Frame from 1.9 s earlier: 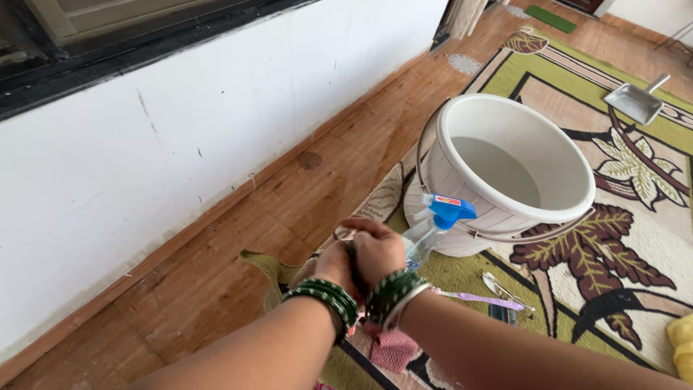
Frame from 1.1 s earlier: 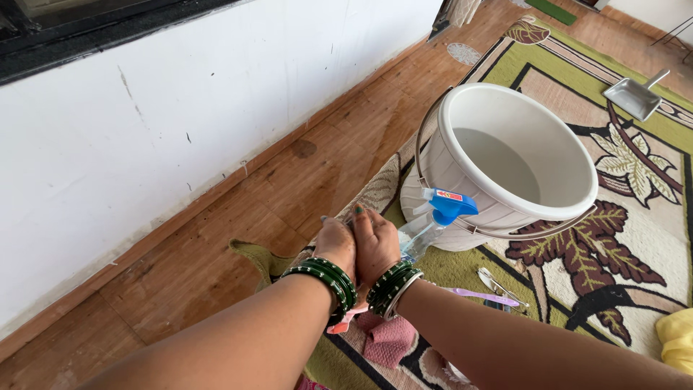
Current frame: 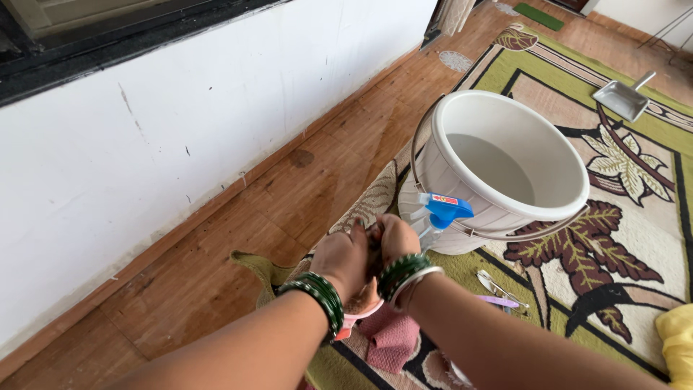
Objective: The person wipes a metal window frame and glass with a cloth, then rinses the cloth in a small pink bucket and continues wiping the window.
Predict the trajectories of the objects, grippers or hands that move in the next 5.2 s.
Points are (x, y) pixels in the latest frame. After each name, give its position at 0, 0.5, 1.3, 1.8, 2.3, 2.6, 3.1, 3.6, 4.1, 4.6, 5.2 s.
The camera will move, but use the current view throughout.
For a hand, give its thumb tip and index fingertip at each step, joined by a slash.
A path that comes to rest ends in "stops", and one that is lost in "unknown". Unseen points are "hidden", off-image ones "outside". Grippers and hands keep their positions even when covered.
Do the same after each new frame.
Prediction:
grey cleaning cloth: (374, 249) (374, 230) (368, 233) (368, 242) (367, 249) (380, 248) (384, 248) (359, 205) (173, 136) outside outside
left hand: (359, 219)/(347, 246) (393, 259)/(371, 254) (369, 276)/(360, 265) (364, 280)/(351, 260) (358, 269)/(355, 263) (369, 274)/(362, 258) (369, 280)/(358, 252) (369, 241)/(327, 207) (120, 82)/(163, 129) outside outside
right hand: (380, 218)/(375, 231) (373, 212)/(359, 221) (369, 264)/(373, 223) (364, 272)/(363, 241) (369, 276)/(362, 258) (375, 281)/(368, 261) (385, 280)/(379, 237) (391, 232)/(380, 223) (236, 132)/(225, 124) outside outside

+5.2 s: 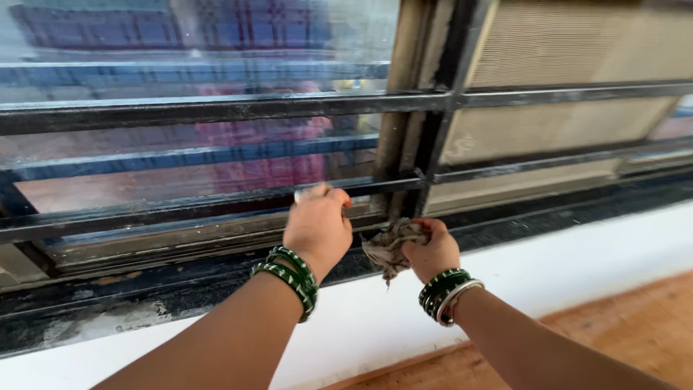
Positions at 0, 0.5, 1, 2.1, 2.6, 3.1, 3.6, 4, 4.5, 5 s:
grey cleaning cloth: (392, 245) (380, 212) (362, 225) (329, 220) (368, 208) (230, 231) (380, 209) (344, 221) (370, 209) (293, 232)
left hand: (346, 220)/(348, 210) (332, 241)/(325, 228) (343, 245)/(339, 229) (259, 273)/(255, 249) (213, 277)/(213, 277) (217, 280)/(219, 279) (210, 284)/(206, 288) (211, 285)/(208, 288) (189, 283)/(202, 279) (200, 291)/(219, 278)
right hand: (405, 245)/(417, 223) (394, 218)/(393, 195) (384, 228)/(369, 211) (331, 227)/(340, 214) (360, 223)/(377, 200) (250, 249)/(235, 234) (383, 221)/(381, 209) (333, 234)/(335, 240) (359, 228)/(369, 208) (299, 249)/(301, 233)

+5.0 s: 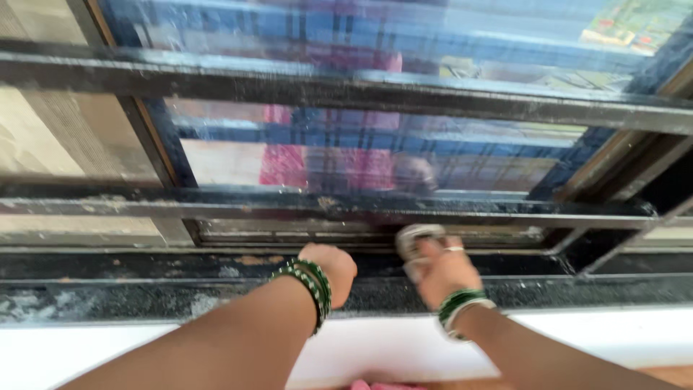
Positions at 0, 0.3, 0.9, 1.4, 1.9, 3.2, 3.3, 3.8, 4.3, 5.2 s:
grey cleaning cloth: (417, 242) (507, 228) (450, 245) (524, 227) (353, 223) (284, 241) (338, 239) (232, 232) (324, 236) (446, 249)
left hand: (326, 296)/(339, 280) (320, 285)/(340, 263) (329, 291)/(328, 288) (325, 265)/(342, 251) (223, 278)/(232, 264) (177, 297)/(178, 292) (177, 295)/(178, 291) (187, 283)/(190, 286) (241, 287)/(241, 271) (431, 257)/(422, 229)
right hand: (424, 263)/(425, 244) (488, 232)/(514, 229) (459, 269)/(467, 245) (517, 231)/(533, 241) (346, 233)/(370, 223) (303, 271)/(302, 240) (345, 269)/(350, 238) (240, 269)/(238, 243) (350, 264)/(331, 237) (469, 244)/(455, 223)

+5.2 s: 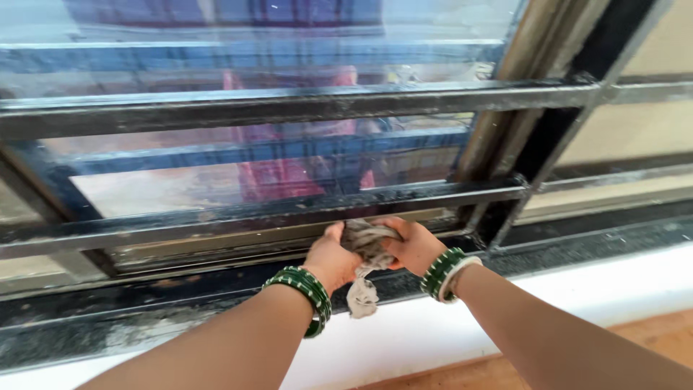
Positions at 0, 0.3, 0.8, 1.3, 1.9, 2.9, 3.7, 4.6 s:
grey cleaning cloth: (366, 249) (366, 259) (369, 261) (371, 269) (382, 262) (390, 281) (405, 266) (333, 280)
left hand: (353, 260)/(344, 235) (340, 249)/(330, 246) (333, 234)/(324, 233) (348, 234)/(327, 240) (387, 234)/(383, 239) (412, 239)/(398, 242) (359, 293)/(349, 263) (278, 297)/(270, 277)
right hand: (383, 241)/(371, 224) (399, 238)/(395, 228) (403, 245)/(406, 239) (400, 222)/(402, 234) (418, 212)/(416, 221) (413, 234)/(410, 223) (451, 237)/(455, 225) (374, 252)/(387, 233)

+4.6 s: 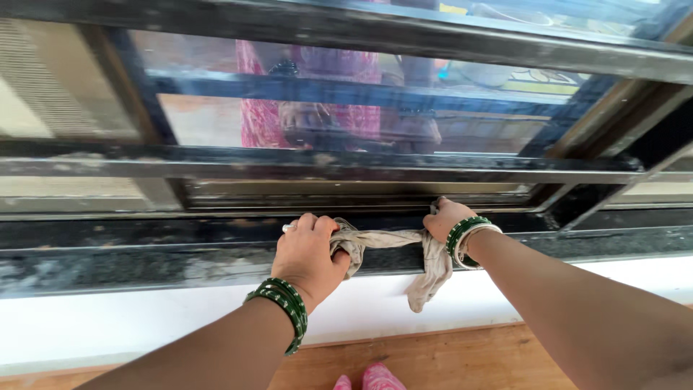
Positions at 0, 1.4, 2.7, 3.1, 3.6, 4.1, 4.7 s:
grey cleaning cloth: (390, 241) (264, 248) (266, 244) (274, 239) (260, 246) (252, 250) (275, 235)
left hand: (342, 249)/(333, 228) (197, 248)/(191, 225) (199, 256)/(203, 236) (220, 242)/(226, 237) (217, 255)/(220, 243) (217, 252)/(216, 238) (213, 244)/(212, 230)
right hand: (430, 217)/(442, 201) (323, 212)/(321, 202) (310, 206)/(314, 207) (321, 212)/(317, 209) (284, 206)/(302, 206) (283, 202)/(300, 210) (319, 189)/(315, 193)

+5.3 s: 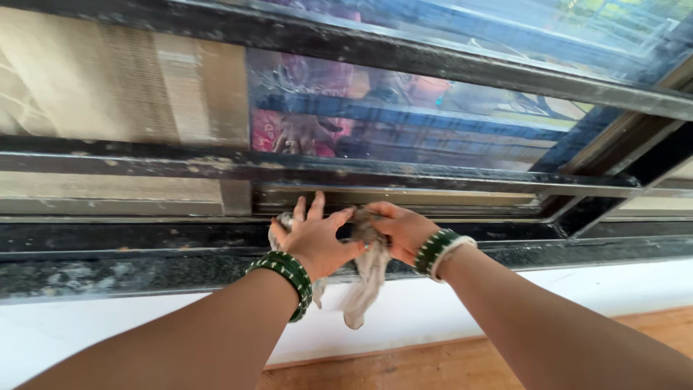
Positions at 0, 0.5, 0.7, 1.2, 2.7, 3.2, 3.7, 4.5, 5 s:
grey cleaning cloth: (363, 249) (343, 260) (351, 241) (341, 227) (319, 231) (272, 249) (346, 251) (235, 254) (236, 251)
left hand: (358, 246)/(345, 213) (329, 202)/(317, 207) (319, 203)/(292, 202) (306, 207)/(302, 207) (308, 216)/(305, 203) (269, 261)/(232, 231) (324, 256)/(300, 235) (204, 257)/(185, 236) (205, 261)/(189, 238)
right hand: (376, 221)/(365, 213) (380, 283)/(381, 282) (408, 244)/(399, 239) (389, 214)/(381, 207) (334, 222)/(348, 213) (290, 211)/(302, 209) (384, 214)/(384, 205) (293, 234)/(291, 206) (296, 215)/(295, 196)

